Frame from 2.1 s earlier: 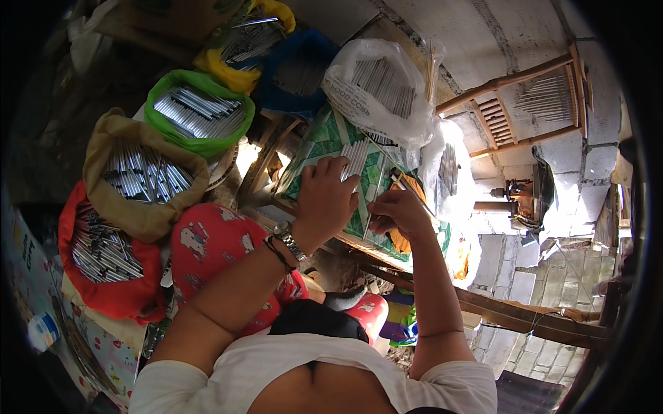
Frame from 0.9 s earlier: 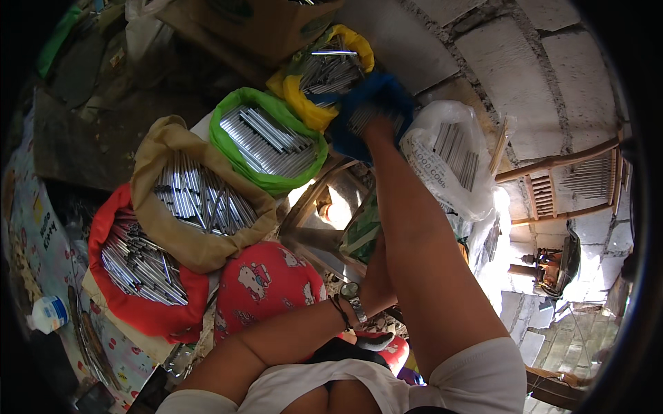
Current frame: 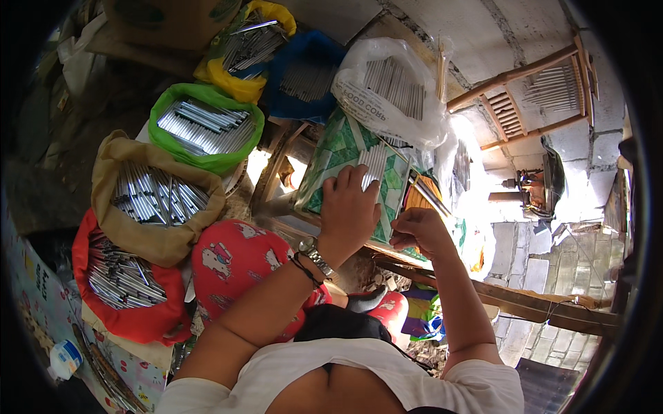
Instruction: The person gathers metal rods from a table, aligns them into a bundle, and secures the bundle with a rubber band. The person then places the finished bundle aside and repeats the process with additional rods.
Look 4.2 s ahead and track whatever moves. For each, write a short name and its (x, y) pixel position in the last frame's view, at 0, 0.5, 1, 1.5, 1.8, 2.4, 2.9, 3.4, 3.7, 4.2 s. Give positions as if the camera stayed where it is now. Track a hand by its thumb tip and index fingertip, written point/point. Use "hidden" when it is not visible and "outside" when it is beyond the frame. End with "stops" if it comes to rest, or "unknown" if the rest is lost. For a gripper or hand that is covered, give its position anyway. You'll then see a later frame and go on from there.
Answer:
silver metal rod: (402, 205) (390, 181) hidden hidden hidden hidden hidden hidden hidden hidden
silver metal rod: hidden hidden (258, 27) (336, 86) (409, 159) (390, 169) hidden hidden hidden hidden
silver metal rod: hidden hidden hidden hidden hidden hidden (192, 109) (200, 95) (405, 155) (391, 184)
left hand: (378, 206)/(376, 185) (382, 209)/(375, 184) (386, 207)/(380, 184) (381, 208)/(377, 181) (381, 208)/(378, 184) (384, 212)/(377, 179) (384, 211)/(377, 178) (390, 212)/(380, 177) (383, 209)/(375, 179) (382, 208)/(375, 177)
right hand: (392, 220)/(393, 223) (398, 190)/(395, 185) (259, 55)/(260, 52) (256, 21)/(254, 18) (418, 109)/(412, 104) (388, 143)/(393, 138) (207, 124)/(205, 124) (228, 109)/(228, 108) (403, 180)/(407, 178) (397, 201)/(394, 195)

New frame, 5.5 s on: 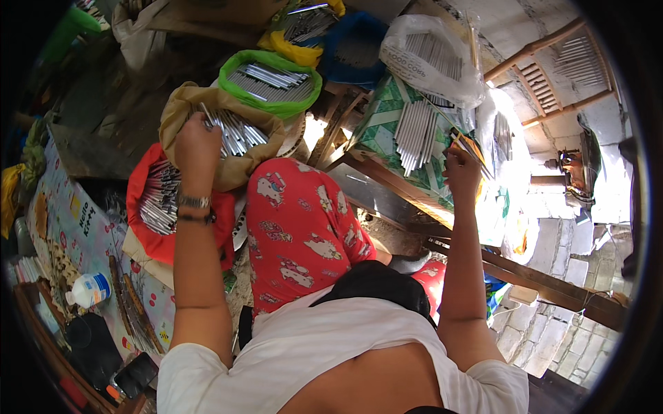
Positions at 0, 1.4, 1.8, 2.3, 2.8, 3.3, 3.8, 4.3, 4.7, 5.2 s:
thin wooden stick: (448, 108) (448, 108) (448, 108) (448, 108) (448, 108) (448, 108) (434, 102) stops
silver metal rod: (208, 116) (430, 137) (428, 138) (439, 139) (437, 141) (437, 141) (437, 141) (437, 141) hidden hidden
short silver metal rod: hidden hidden (148, 202) (442, 157) (444, 149) (430, 144) (438, 142) (438, 142) (438, 142) (441, 133)
left hand: (217, 128)/(207, 119) (162, 211)/(148, 206) (156, 206)/(146, 206) (198, 170)/(176, 155) (403, 145)/(396, 138) (381, 99)/(382, 92) (383, 74)/(374, 59) (379, 76)/(372, 64) (384, 80)/(377, 68) (388, 79)/(381, 67)
right hand: (447, 154)/(446, 148) (429, 147)/(429, 148) (429, 147)/(427, 149) (427, 142)/(426, 138) (434, 146)/(432, 150) (432, 141)/(426, 142) (458, 122)/(454, 121) (446, 107)/(445, 108) (422, 169)/(430, 145) (398, 186)/(416, 140)

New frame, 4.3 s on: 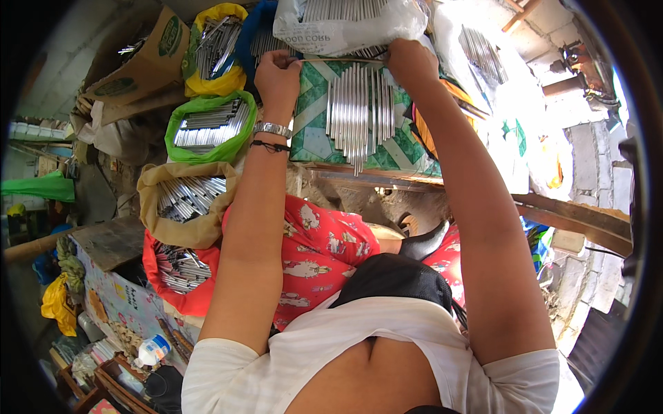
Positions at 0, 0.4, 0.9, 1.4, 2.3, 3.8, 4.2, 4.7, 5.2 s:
row of silver metal rods: (357, 110) (357, 110) (355, 109) (358, 110) (356, 107) (356, 99) (353, 99) (352, 98) (359, 95)
short silver metal rod: (393, 110) (393, 110) (393, 91) (396, 87) hidden hidden hidden hidden hidden
right hand: (395, 53)/(395, 55) (381, 149)/(377, 118) (362, 179)/(364, 116) (367, 158)/(385, 101) (345, 170)/(355, 112) (330, 147)/(345, 95) (327, 155)/(341, 103) (327, 163)/(338, 108) (322, 138)/(338, 93)

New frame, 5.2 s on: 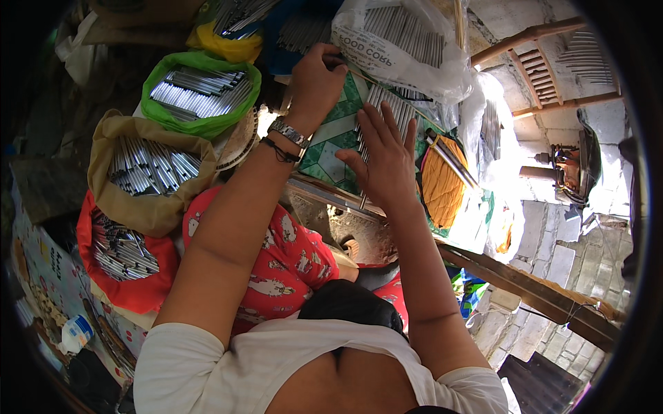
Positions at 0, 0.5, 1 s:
right hand: (333, 156)/(364, 115) (386, 156)/(419, 135) (411, 142)/(415, 131)

